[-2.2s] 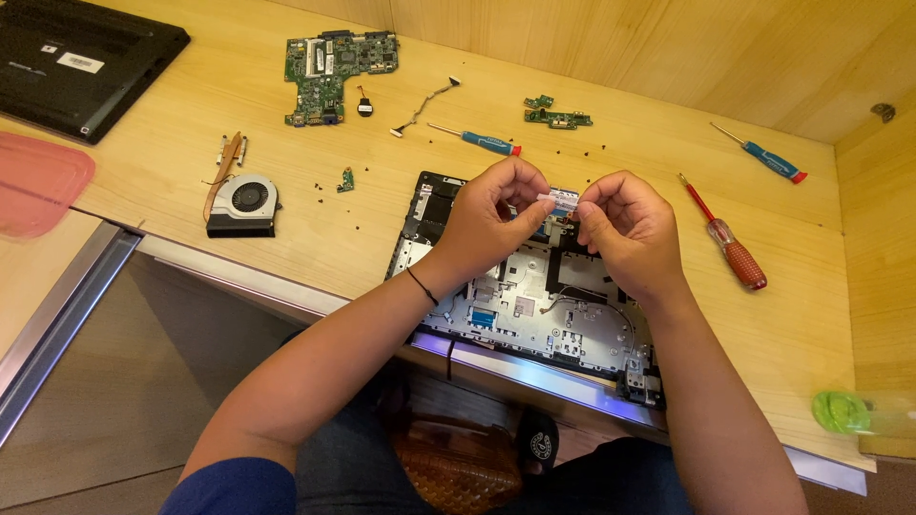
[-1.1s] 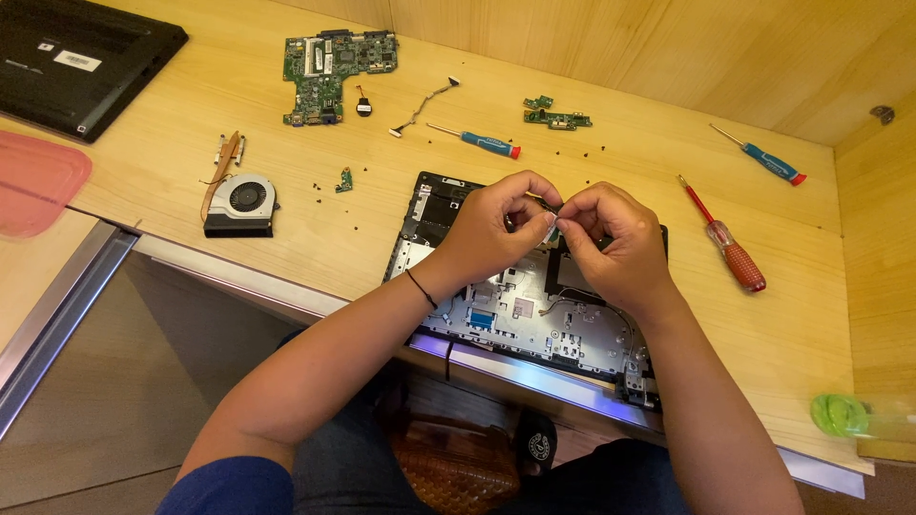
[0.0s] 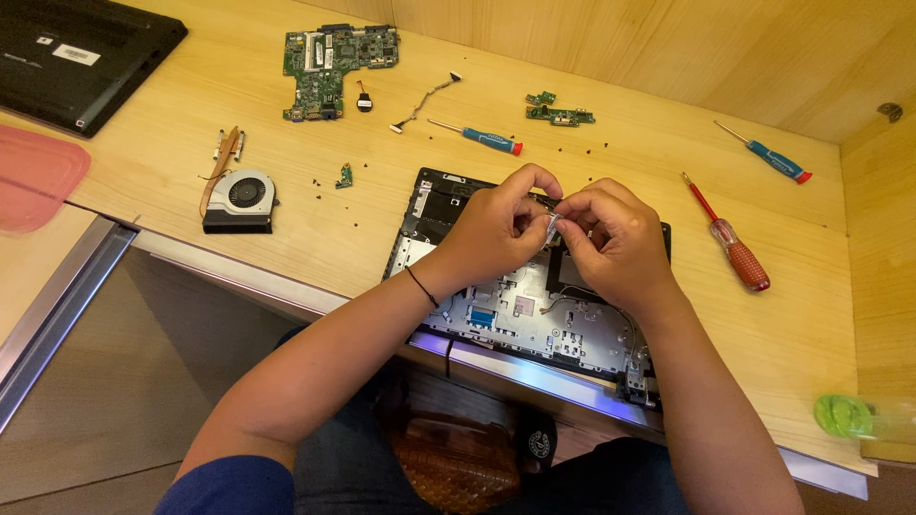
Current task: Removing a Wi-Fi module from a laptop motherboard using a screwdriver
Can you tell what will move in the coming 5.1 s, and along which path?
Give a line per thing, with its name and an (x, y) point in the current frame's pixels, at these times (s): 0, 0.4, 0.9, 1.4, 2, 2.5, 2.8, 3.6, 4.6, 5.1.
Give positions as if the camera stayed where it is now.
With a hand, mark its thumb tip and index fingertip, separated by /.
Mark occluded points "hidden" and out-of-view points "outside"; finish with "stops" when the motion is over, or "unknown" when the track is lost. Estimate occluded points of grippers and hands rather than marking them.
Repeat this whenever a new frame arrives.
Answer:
small Wi-Fi card with white label: (551, 227) (549, 231) (543, 234) (544, 232) (545, 236) (546, 224) (558, 206) (563, 202) (549, 204) (432, 104)
left hand: (541, 221)/(556, 198) (538, 225)/(552, 202) (535, 226)/(553, 209) (541, 221)/(557, 208) (541, 223)/(560, 210) (545, 231)/(560, 196) (542, 202)/(543, 175) (552, 196)/(549, 186) (549, 203)/(550, 192) (429, 96)/(427, 95)
right hand: (560, 219)/(559, 214) (561, 220)/(558, 222) (561, 218)/(557, 229) (561, 218)/(560, 220) (560, 220)/(561, 224) (562, 218)/(562, 220) (574, 214)/(574, 216) (571, 219)/(577, 223) (567, 214)/(574, 220) (657, 182)/(654, 188)

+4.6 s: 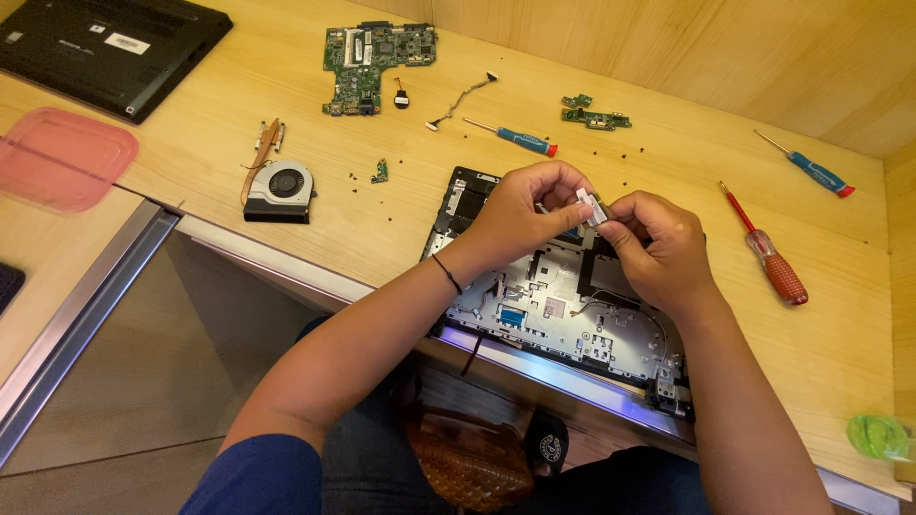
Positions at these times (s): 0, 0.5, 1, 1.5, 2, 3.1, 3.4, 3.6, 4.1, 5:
small Wi-Fi card with white label: (591, 207) (474, 105) (451, 105) (439, 105) (429, 100) stops
red screwdriver: (764, 249) (764, 249) (764, 249) (764, 249) (745, 219) (689, 211) (654, 198) (633, 202) (631, 203) (741, 167)
left hand: (587, 206)/(588, 196) (470, 96)/(468, 95) (443, 88)/(448, 91) (418, 102)/(434, 93) (403, 101)/(412, 89) (458, 108)/(469, 102) (545, 179)/(559, 156) (557, 186)/(568, 169) (561, 186)/(566, 182) (538, 165)/(539, 165)
right hand: (602, 218)/(609, 224) (694, 189)/(691, 195) (723, 186)/(718, 191) (715, 195)/(707, 194) (743, 228)/(763, 223) (678, 213)/(670, 196) (645, 207)/(639, 193) (624, 214)/(621, 200) (618, 216)/(617, 202) (740, 187)/(764, 133)

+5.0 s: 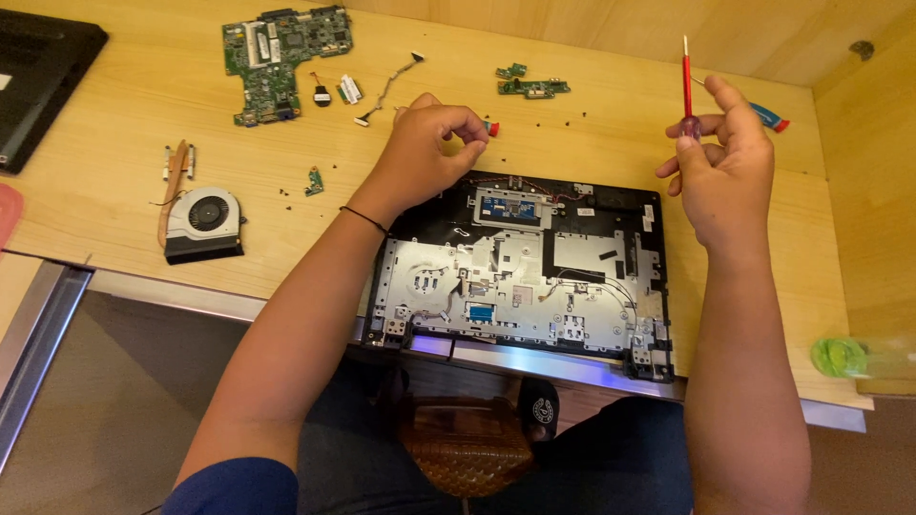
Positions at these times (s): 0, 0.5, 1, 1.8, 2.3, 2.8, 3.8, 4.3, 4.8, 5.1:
red screwdriver: (690, 126) (698, 128) (702, 131) (710, 144) (706, 201) (648, 290) (623, 293) (600, 322) (593, 320) (593, 332)
left hand: (483, 147)/(485, 148) (498, 142)/(505, 147) (526, 138)/(531, 151) (438, 114)/(452, 110) (446, 132)/(457, 132) (454, 147)/(467, 150) (458, 153)/(471, 154) (468, 167)/(477, 171) (468, 170)/(476, 175) (476, 166)/(486, 167)
right hand: (688, 142)/(705, 83) (689, 143)/(709, 108) (694, 127)/(710, 131) (743, 104)/(774, 87) (713, 179)/(792, 123) (646, 292)/(730, 243) (626, 306)/(697, 255) (596, 312)/(646, 317) (635, 330)/(606, 326) (603, 327)/(622, 324)

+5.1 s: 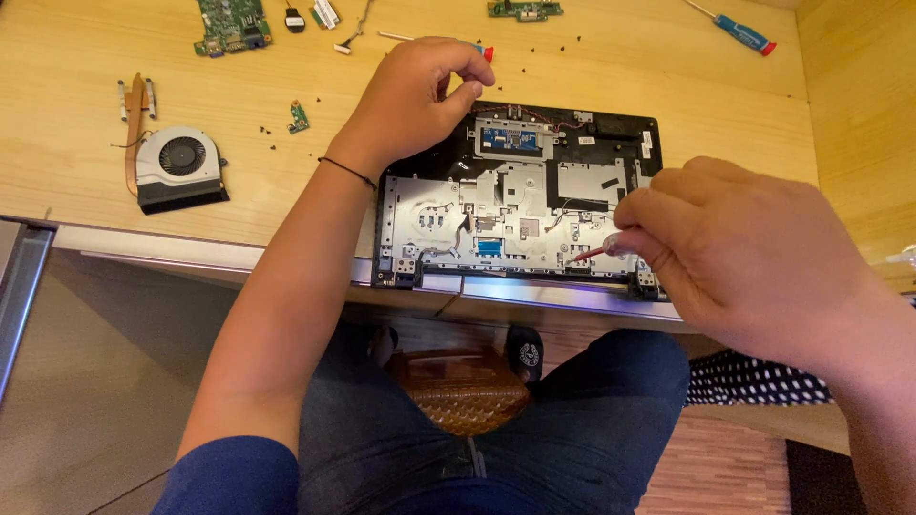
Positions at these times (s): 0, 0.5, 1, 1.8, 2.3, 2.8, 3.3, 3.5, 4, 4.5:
red screwdriver: (623, 245) (624, 243) (628, 238) (628, 244) (634, 239) (657, 239) (742, 247) (739, 251) stops
left hand: (478, 91)/(489, 91) (613, 252)/(615, 250) (616, 259)/(614, 240) (614, 264)/(622, 254) (649, 279)/(626, 240) (555, 265)/(566, 260) (562, 254)/(557, 265) (560, 253)/(561, 258) (563, 261)/(572, 268) (558, 261)/(566, 269)
right hand: (625, 244)/(642, 240) (664, 247)/(632, 219) (659, 245)/(626, 231) (662, 259)/(631, 220) (637, 246)/(650, 229) (726, 239)/(664, 242) (800, 235)/(752, 237) (787, 231)/(750, 241) (792, 235)/(750, 231) (767, 231)/(751, 227)

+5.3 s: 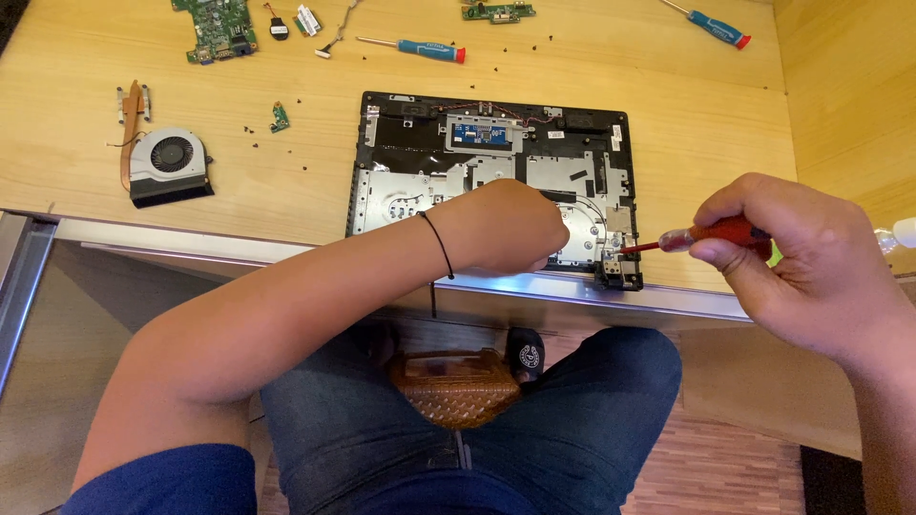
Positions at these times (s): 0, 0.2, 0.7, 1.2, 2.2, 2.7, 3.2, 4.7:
red screwdriver: (687, 237) (682, 231) (662, 229) (666, 223) (676, 212) (679, 213) (675, 222) (796, 215)
left hand: (534, 243)/(516, 249) (538, 235)/(537, 234) (523, 238)/(521, 248) (527, 249)/(540, 247) (640, 238)/(652, 238) (683, 253)/(669, 223) (680, 256)/(664, 228) (567, 217)/(601, 219)
right hand: (698, 244)/(701, 235) (700, 235)/(682, 225) (671, 226)/(649, 209) (712, 219)/(642, 189) (662, 215)/(669, 163) (679, 214)/(686, 197) (711, 248)/(682, 215) (807, 212)/(822, 204)

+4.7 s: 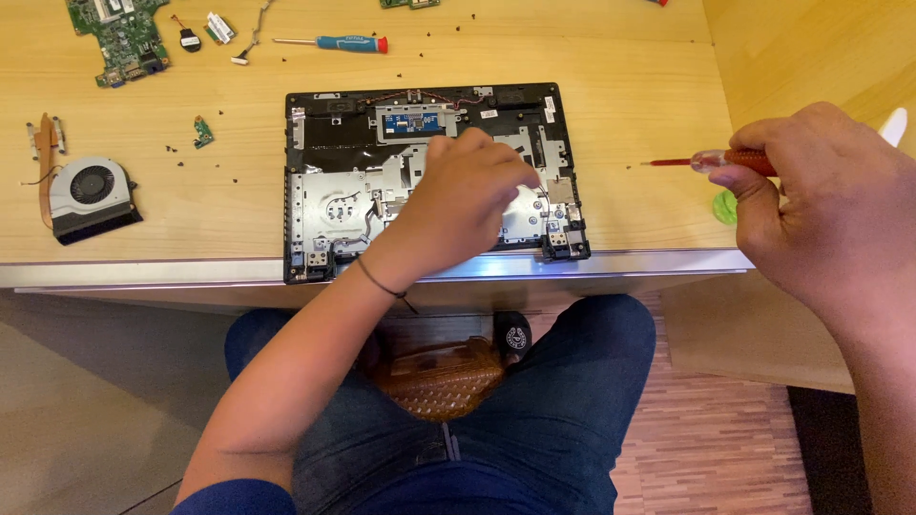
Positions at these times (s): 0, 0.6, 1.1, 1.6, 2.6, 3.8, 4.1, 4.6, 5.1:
red screwdriver: (716, 162) (622, 199) (552, 204) (524, 205) (505, 192) (570, 174) (556, 181) (649, 104) (680, 96)
left hand: (501, 193)/(535, 191) (462, 239)/(471, 222) (454, 246)/(461, 232) (451, 242)/(461, 227) (494, 208)/(480, 185) (459, 219)/(472, 217) (467, 221)/(478, 226) (463, 221)/(473, 218) (454, 222)/(471, 216)
right hand: (725, 157)/(737, 147) (637, 192)/(647, 180) (569, 201)/(565, 192) (551, 204)/(523, 206) (522, 185)/(513, 175) (589, 162)/(584, 158) (577, 169)/(570, 164) (670, 91)/(674, 85) (715, 65)/(721, 73)

